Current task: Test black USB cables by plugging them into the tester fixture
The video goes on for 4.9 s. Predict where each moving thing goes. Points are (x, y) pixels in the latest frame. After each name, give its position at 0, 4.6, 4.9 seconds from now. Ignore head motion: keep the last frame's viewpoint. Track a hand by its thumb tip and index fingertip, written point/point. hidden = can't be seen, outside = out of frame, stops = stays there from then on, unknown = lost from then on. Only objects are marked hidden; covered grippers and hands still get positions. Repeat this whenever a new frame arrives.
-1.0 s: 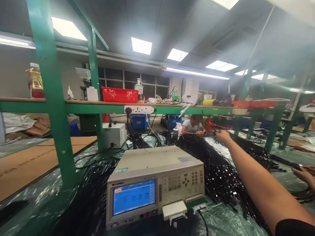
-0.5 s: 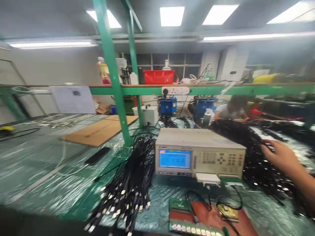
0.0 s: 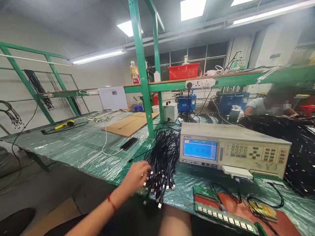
left hand: (145, 173)/(151, 171) (142, 172)/(140, 169) (143, 178)/(140, 178)
right hand: (253, 223)/(240, 210) (257, 217)/(246, 207) (256, 216)/(246, 210)

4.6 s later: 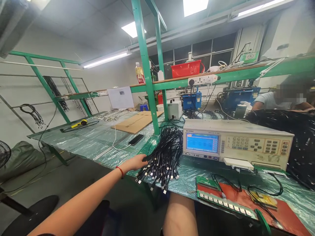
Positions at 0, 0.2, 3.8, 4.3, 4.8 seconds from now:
bunch of black USB cables: hidden hidden (153, 162) (152, 155) (155, 151)
left hand: (148, 163)/(147, 161) (149, 168)/(146, 168) (158, 160)/(153, 164) (153, 160)/(150, 162) (150, 152)/(151, 148)
right hand: (257, 205)/(247, 197) (256, 205)/(247, 201) (202, 211)/(193, 194) (154, 159)/(153, 157) (151, 141)/(154, 149)

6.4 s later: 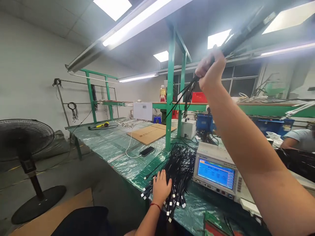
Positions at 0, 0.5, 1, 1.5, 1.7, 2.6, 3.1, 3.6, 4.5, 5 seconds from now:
bunch of black USB cables: (209, 64) (260, 193) outside outside outside outside outside outside hidden hidden
left hand: (169, 179)/(166, 170) (144, 182)/(151, 174) outside outside outside outside outside outside unknown
right hand: (225, 43)/(212, 63) (243, 165)/(257, 195) outside outside outside outside outside (209, 235)/outside outside outside

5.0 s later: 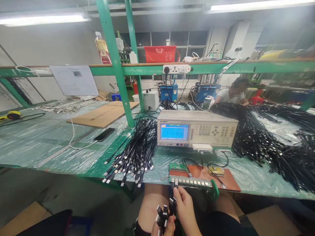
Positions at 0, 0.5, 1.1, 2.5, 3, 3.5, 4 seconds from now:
bunch of black USB cables: hidden (164, 219) (155, 216) hidden (171, 219) (173, 211) (172, 214)
black USB cable: hidden hidden (182, 192) (181, 186) stops
black USB cable: hidden hidden hidden hidden (189, 206) (189, 187) (188, 188)
right hand: (175, 189)/(177, 200) (178, 187)/(180, 202) (181, 197)/(182, 211) (185, 190)/(185, 203) (189, 209)/(182, 208) (192, 189)/(187, 201) (191, 191)/(188, 204)

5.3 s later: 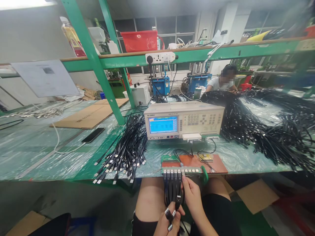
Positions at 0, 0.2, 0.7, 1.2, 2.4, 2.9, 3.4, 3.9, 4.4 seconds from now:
bunch of black USB cables: hidden (175, 216) (172, 208) (170, 202) (169, 204) (174, 202) (175, 206) (174, 198) (176, 195)
black USB cable: hidden hidden (179, 199) hidden (187, 177) stops
black USB cable: hidden hidden hidden hidden hidden hidden (185, 193) (195, 180) (194, 178)
right hand: (184, 178)/(183, 189) (184, 175)/(184, 187) (181, 205)/(174, 205) unknown

